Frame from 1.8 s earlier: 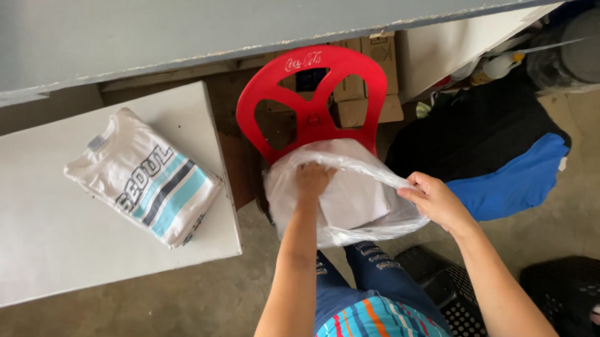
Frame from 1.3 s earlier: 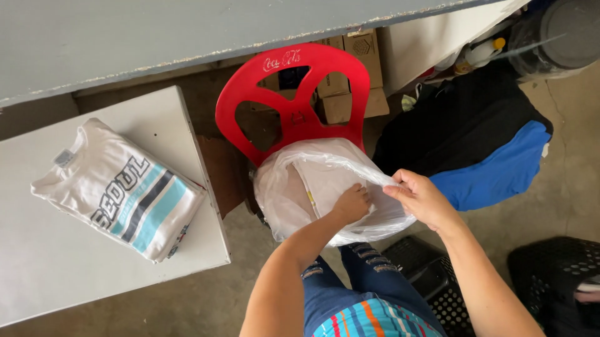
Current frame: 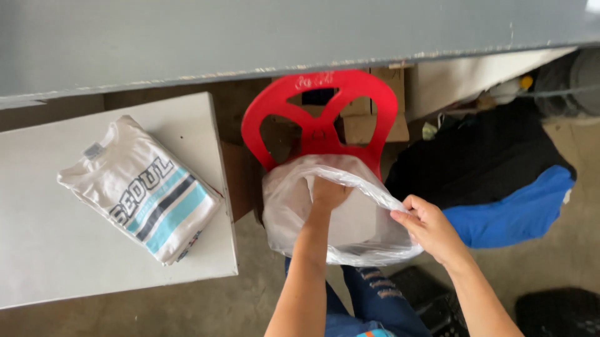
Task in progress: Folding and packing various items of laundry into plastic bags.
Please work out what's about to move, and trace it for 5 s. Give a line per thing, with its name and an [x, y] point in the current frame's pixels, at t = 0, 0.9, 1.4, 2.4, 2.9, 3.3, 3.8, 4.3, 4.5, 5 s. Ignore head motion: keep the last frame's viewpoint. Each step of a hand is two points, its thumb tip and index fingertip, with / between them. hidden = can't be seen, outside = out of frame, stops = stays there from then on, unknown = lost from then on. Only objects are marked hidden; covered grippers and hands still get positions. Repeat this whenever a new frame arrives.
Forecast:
translucent plastic bag: [337, 211] [333, 206] [333, 206] [340, 218] [332, 191] [330, 218] [327, 217] [320, 206] [316, 206] [312, 207]
folded shirt stack with SEOUL print: [141, 190] [135, 203] [134, 191] [228, 187] [348, 222] [310, 204] [310, 214] [314, 205] [315, 202] [305, 201]
left hand: [351, 180]/[340, 185] [220, 205]/[197, 192] [205, 200]/[192, 187] [277, 218]/[262, 212] [277, 189]/[281, 186] [254, 215]/[268, 203] [250, 212]/[263, 199] [247, 205]/[255, 194] [246, 209]/[242, 192] [201, 211]/[195, 195]
right hand: [395, 210]/[401, 213] [199, 172]/[214, 177] [200, 147]/[211, 159] [265, 189]/[268, 166] [359, 214]/[362, 204] [325, 202]/[327, 189] [325, 216]/[332, 197] [303, 211]/[299, 177] [310, 202]/[303, 178] [209, 170]/[218, 164]

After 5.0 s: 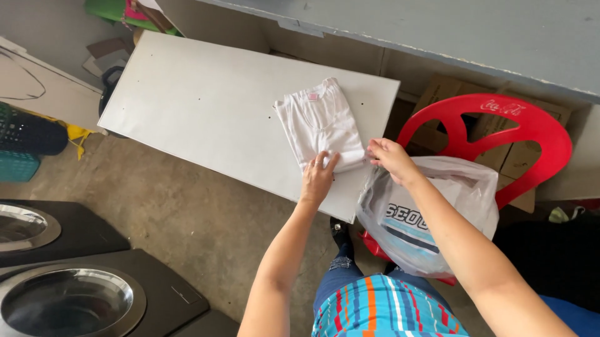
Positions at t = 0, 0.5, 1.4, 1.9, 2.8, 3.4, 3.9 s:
translucent plastic bag: [429, 215] [429, 215] [423, 214] [473, 232] [510, 239] [498, 227] [512, 227]
folded plain white shirt stack: [320, 128] [319, 137] [443, 227] [452, 224] [460, 236] [457, 232] [472, 222]
left hand: [330, 171]/[339, 155] [304, 161]/[284, 146] [420, 218]/[418, 199] [431, 203]/[431, 208] [451, 230]/[440, 219] [453, 212]/[442, 206] [488, 268]/[492, 261]
right hand: [369, 141]/[369, 142] [335, 145]/[340, 141] [464, 225]/[489, 215] [550, 259]/[548, 257] [565, 264]/[570, 278] [559, 265]/[554, 274] [577, 268]/[553, 267]

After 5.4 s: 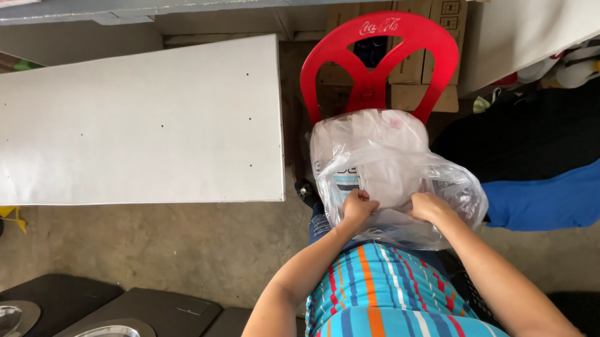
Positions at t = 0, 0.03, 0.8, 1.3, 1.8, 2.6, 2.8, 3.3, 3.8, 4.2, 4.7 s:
translucent plastic bag: [394, 180] [394, 180] [386, 176] [386, 176] [386, 176] [369, 156] [365, 154] [362, 153] [358, 156] [375, 163] [374, 174]
folded plain white shirt stack: [389, 168] [389, 169] [384, 177] [362, 180] [337, 175] [351, 159] [346, 153] [352, 162] [342, 162] [352, 168] [357, 162]
left hand: [378, 206]/[369, 199] [381, 205]/[370, 197] [356, 177]/[360, 170] [338, 158]/[330, 159] [315, 174]/[304, 170] [332, 116]/[333, 102] [332, 138]/[315, 109] [312, 127]/[319, 124] [303, 134]/[306, 130] [297, 158]/[303, 160] [303, 149]/[306, 147]
right hand: [406, 209]/[413, 208] [407, 208]/[413, 206] [406, 166]/[409, 173] [381, 178]/[387, 170] [361, 181]/[366, 168] [357, 133]/[366, 127] [351, 146]/[362, 120] [334, 154]/[329, 137] [325, 143]/[334, 138] [341, 192]/[330, 164] [335, 196]/[322, 180]

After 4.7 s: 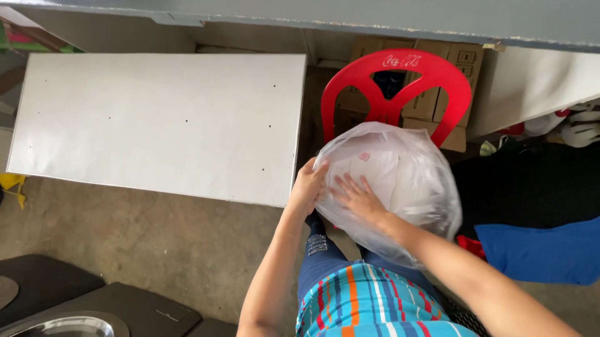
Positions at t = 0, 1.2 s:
folded plain white shirt stack: [370, 180] [380, 190]
left hand: [324, 159]/[326, 158] [320, 166]/[325, 174]
right hand: [343, 211]/[333, 194] [456, 182]/[457, 173]

